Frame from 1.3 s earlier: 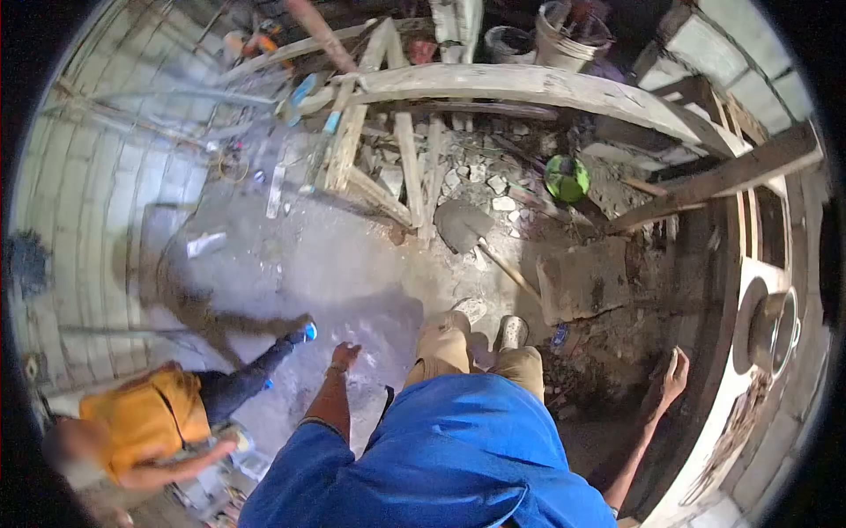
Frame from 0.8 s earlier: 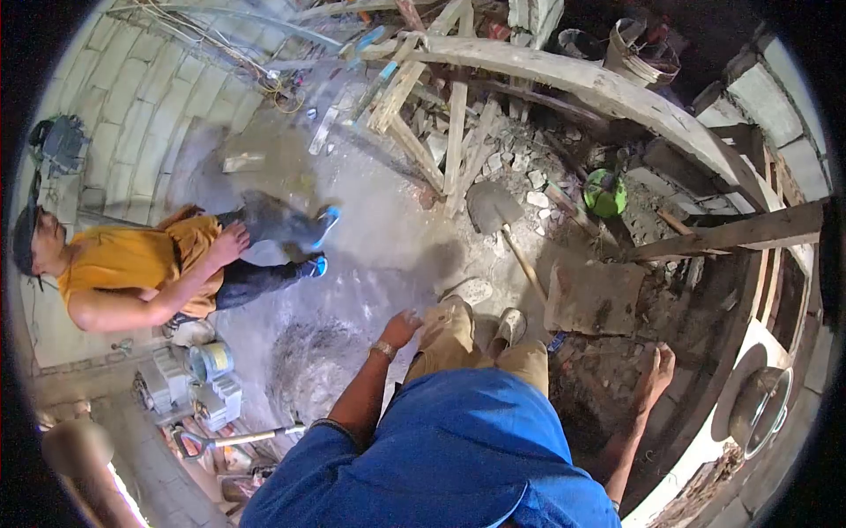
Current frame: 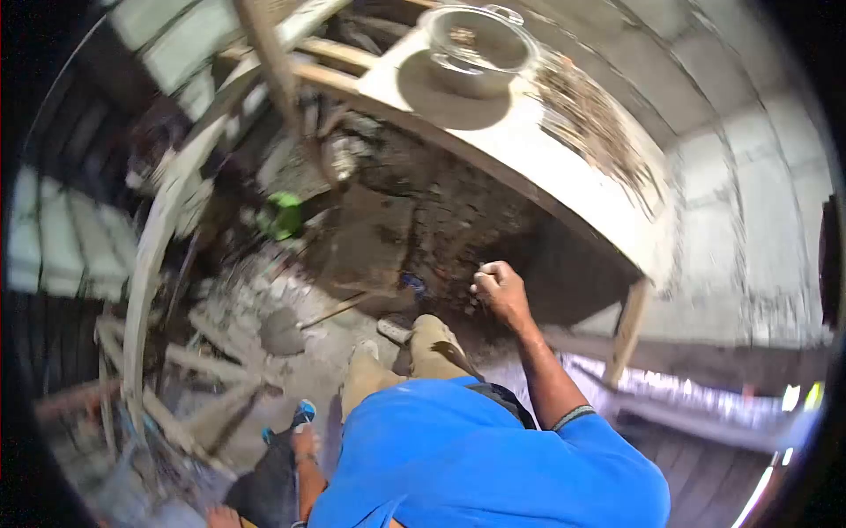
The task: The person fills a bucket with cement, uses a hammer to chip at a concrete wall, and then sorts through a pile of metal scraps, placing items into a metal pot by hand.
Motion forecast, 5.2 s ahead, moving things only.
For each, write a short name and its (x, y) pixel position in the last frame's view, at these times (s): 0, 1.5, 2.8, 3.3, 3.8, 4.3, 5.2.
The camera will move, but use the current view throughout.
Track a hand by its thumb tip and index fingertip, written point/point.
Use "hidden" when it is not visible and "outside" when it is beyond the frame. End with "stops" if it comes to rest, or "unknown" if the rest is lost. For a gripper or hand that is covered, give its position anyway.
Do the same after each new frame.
left hand: (309, 424)/(312, 427) (378, 305)/(398, 304) (441, 437)/(445, 434) (452, 389)/(450, 379) (364, 374)/(357, 363) (327, 446)/(320, 434) (278, 417)/(272, 410)
right hand: (479, 274)/(480, 274) (438, 506)/(439, 507) (394, 517)/(388, 515) (388, 525)/(385, 523) (467, 517)/(463, 516) (464, 515)/(464, 515) (451, 498)/(452, 494)

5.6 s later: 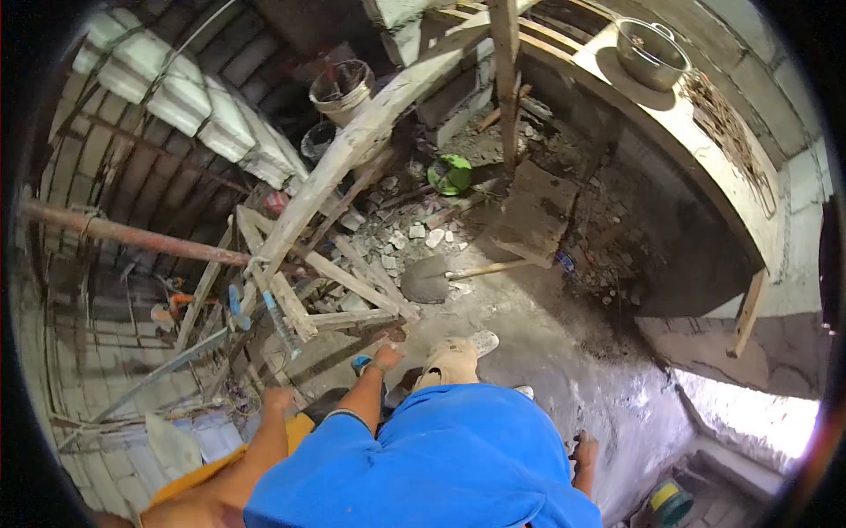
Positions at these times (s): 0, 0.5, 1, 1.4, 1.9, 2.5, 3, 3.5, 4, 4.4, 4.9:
left hand: (409, 356)/(401, 351) (412, 364)/(401, 359) (433, 364)/(423, 360) (466, 357)/(457, 355) (514, 325)/(514, 323) (546, 413)/(549, 411) (532, 516)/(533, 507) outside outside outside outside
right hand: (582, 431)/(574, 440) (588, 433)/(581, 439) (572, 468)/(569, 469) (564, 490)/(559, 494) (484, 519)/(474, 518) outside/(419, 527) outside outside outside outside outside

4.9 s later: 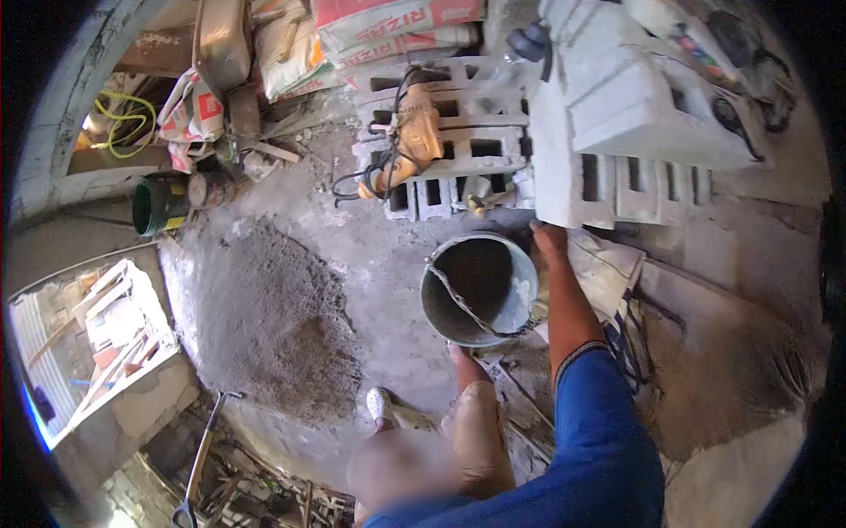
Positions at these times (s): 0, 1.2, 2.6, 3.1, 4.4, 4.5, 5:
left hand: (307, 472)/(314, 467) (352, 516)/(355, 516) (361, 501)/(357, 495) (344, 488)/(350, 483) (350, 512)/(354, 510) (348, 517)/(350, 514) outside
right hand: (528, 222)/(545, 213) (545, 247)/(542, 254) (542, 299)/(537, 299) (535, 271)/(534, 273) (400, 484)/(412, 471) (374, 500)/(379, 486) (306, 487)/(308, 474)

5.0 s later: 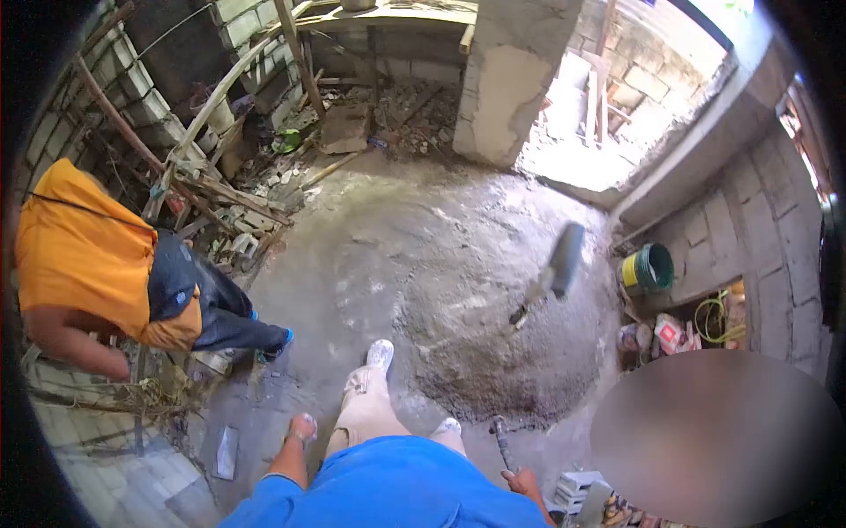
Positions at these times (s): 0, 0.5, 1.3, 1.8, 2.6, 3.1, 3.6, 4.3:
claw hammer: (504, 449) (459, 370) (424, 128) (422, 34) (450, 29) (452, 29) (459, 11) outside
left hand: (315, 422)/(313, 425) (280, 291)/(281, 293) (286, 176)/(286, 177) (357, 39)/(359, 41) (421, 11)/(425, 8) (420, 17)/(426, 14) (441, 6)/(444, 4) (472, 16)/(474, 17)
right hand: (503, 472)/(513, 475) (463, 388)/(480, 400) (422, 137)/(428, 150) (411, 36)/(411, 45) (442, 27)/(441, 35) (448, 28)/(443, 34) (450, 10)/(450, 18) outside

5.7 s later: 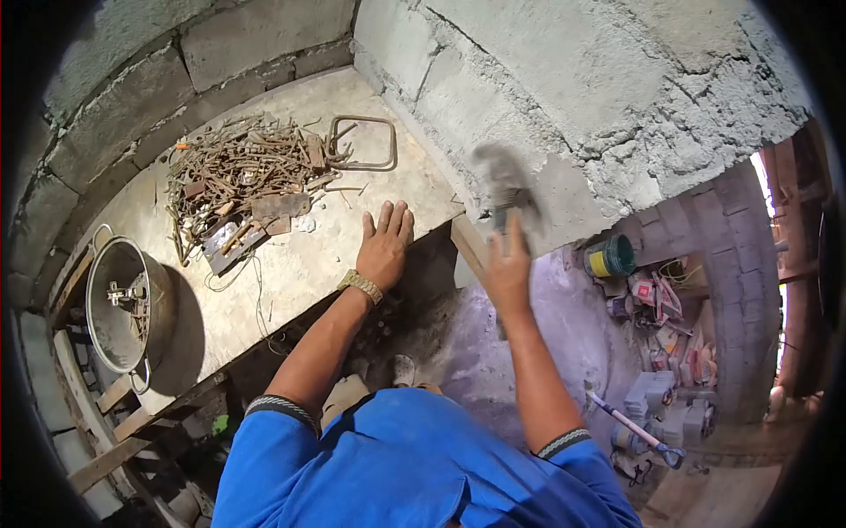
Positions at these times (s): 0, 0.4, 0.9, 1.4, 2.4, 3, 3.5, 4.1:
claw hammer: (505, 218) (517, 191) (499, 168) (501, 141) (479, 235) (437, 251) (397, 221) (390, 214)
metal pot with two handles: (130, 308) (130, 308) (130, 308) (130, 308) (130, 308) (130, 308) (130, 308) (102, 252)
left hand: (398, 241)/(407, 212) (396, 243)/(406, 211) (398, 241)/(406, 212) (397, 241)/(406, 212) (398, 243)/(404, 212) (243, 396)/(230, 389) (129, 417)/(132, 406) (102, 295)/(108, 290)
right hand: (488, 239)/(503, 216) (500, 223)/(520, 194) (493, 193)/(507, 168) (497, 178)/(511, 153) (474, 259)/(487, 242) (439, 260)/(433, 256) (396, 240)/(402, 222) (378, 244)/(408, 208)

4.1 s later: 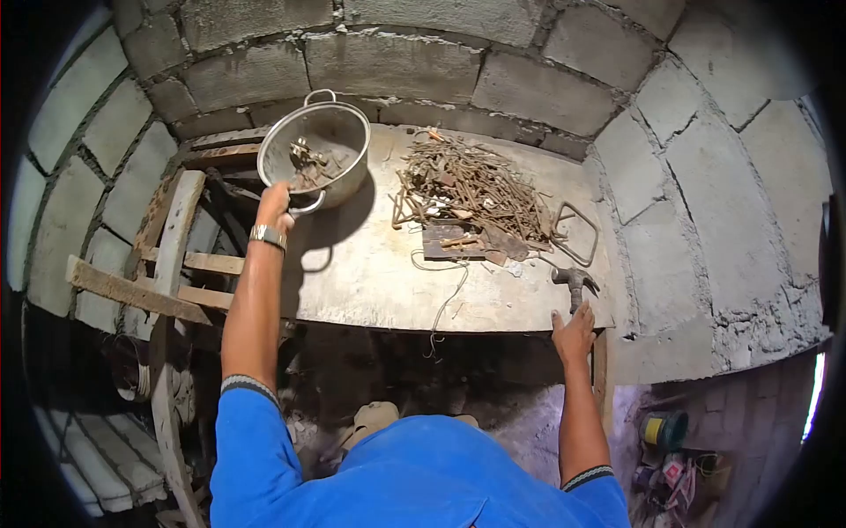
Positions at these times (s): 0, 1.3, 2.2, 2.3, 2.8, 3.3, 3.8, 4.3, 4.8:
claw hammer: (576, 300) (577, 298) (578, 295) (578, 295) (577, 297) (576, 299) (579, 304) (581, 310) (537, 340)
metal pot with two handles: (315, 154) (326, 138) stops
small rusty nail: hidden hidden hidden hidden (474, 177) (333, 239) (217, 299) (227, 293) (237, 287)
left hand: (289, 185)/(296, 187) (422, 202)/(419, 196) (480, 190)/(484, 191) (480, 191)/(481, 192) (477, 172)/(475, 171) (347, 241)/(343, 234) (222, 293)/(223, 293) (249, 275)/(245, 273) (241, 287)/(242, 284)

